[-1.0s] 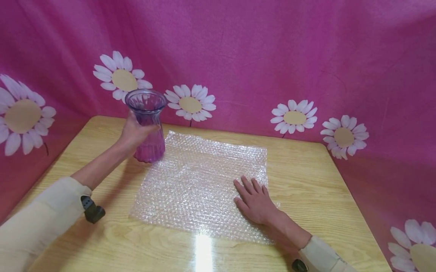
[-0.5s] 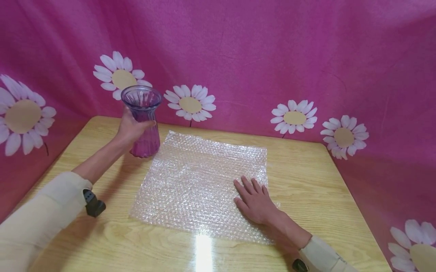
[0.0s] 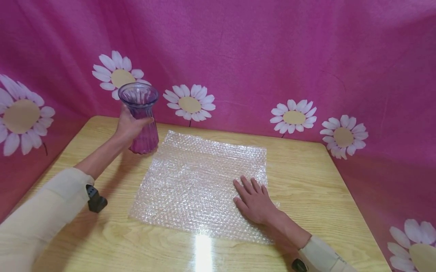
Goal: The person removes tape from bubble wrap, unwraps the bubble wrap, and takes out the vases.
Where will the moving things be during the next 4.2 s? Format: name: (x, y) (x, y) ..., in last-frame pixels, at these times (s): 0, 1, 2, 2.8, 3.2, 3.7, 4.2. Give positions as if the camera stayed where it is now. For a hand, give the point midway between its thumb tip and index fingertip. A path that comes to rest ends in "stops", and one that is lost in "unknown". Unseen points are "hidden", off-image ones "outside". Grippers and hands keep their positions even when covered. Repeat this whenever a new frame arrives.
left hand: (148, 109) (147, 107) (141, 106) (139, 106) (138, 107) (131, 114) (138, 126)

